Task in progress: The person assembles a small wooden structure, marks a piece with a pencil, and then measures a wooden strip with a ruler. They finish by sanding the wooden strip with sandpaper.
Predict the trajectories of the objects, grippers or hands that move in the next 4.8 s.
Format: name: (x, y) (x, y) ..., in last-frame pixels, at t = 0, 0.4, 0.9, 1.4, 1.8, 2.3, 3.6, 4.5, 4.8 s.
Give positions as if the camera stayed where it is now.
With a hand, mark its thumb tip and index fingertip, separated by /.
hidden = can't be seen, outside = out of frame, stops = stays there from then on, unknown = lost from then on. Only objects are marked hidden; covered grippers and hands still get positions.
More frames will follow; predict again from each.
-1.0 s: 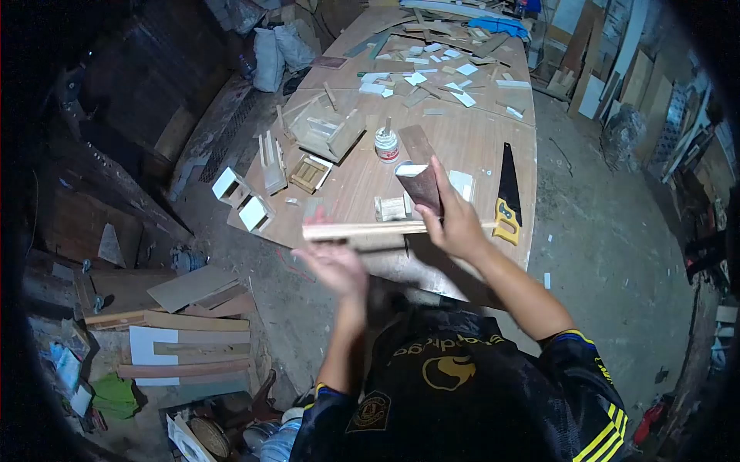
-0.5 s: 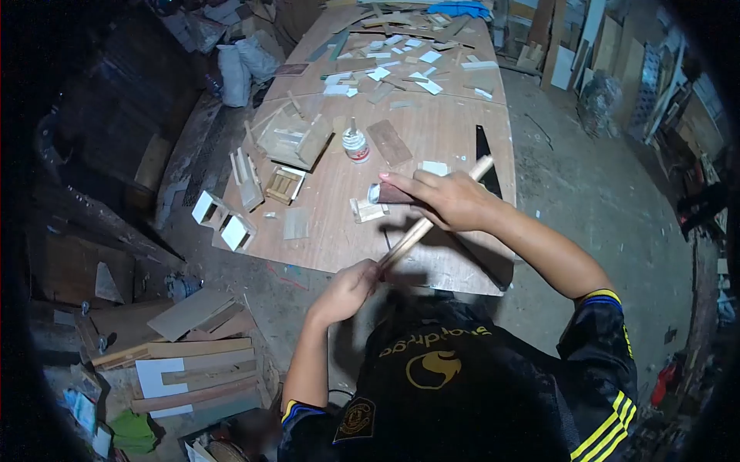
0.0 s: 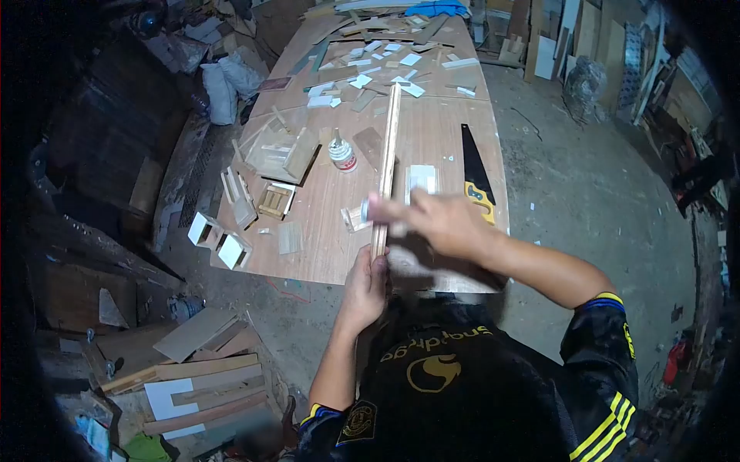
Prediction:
long light wooden strip: (387, 173) (385, 172) (402, 190) (380, 175) (360, 169) (397, 180) (415, 190) (397, 247) (395, 273)
reddish-brown sandpaper block: (384, 211) (376, 203) (418, 96) (504, 74) (435, 154) (413, 98) (428, 250) (496, 201) (474, 235)
left hand: (381, 254)/(387, 253) (379, 252)/(385, 250) (381, 275)/(386, 270) (373, 274)/(380, 268) (351, 254)/(367, 245) (378, 263)/(379, 258) (386, 256)/(414, 261) (403, 252)/(421, 239) (408, 265)/(415, 253)
right hand: (421, 227)/(377, 198) (411, 234)/(367, 211) (445, 141)/(402, 118) (508, 96)/(508, 54) (447, 181)/(444, 117) (439, 124)/(411, 90) (459, 256)/(444, 232) (489, 235)/(500, 166) (483, 261)/(482, 187)

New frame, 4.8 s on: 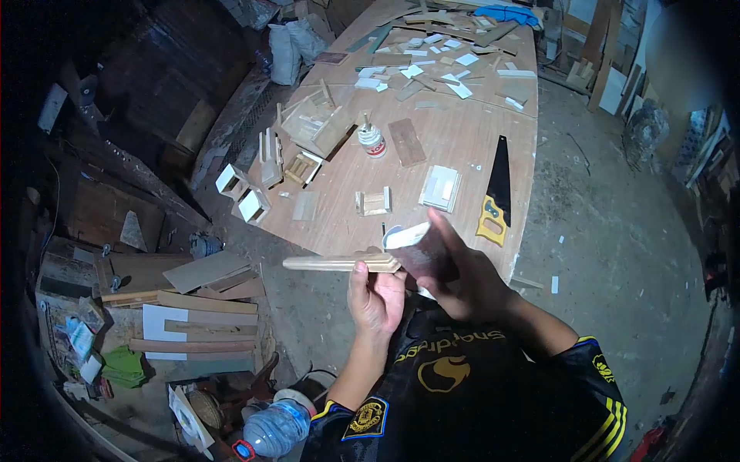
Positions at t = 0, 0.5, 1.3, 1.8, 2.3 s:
long light wooden strip: (343, 264) (328, 299) (339, 283) (342, 279) (311, 265)
reddish-brown sandpaper block: (421, 252) (423, 246) (433, 236) (420, 245) (455, 239)
left hand: (357, 261)/(371, 253) (370, 269)/(374, 267) (354, 270)/(370, 265) (351, 265)/(370, 274) (360, 260)/(365, 261)
right hand: (428, 281)/(439, 204) (432, 270)/(435, 206) (433, 268)/(447, 196) (425, 274)/(444, 201) (444, 265)/(463, 210)

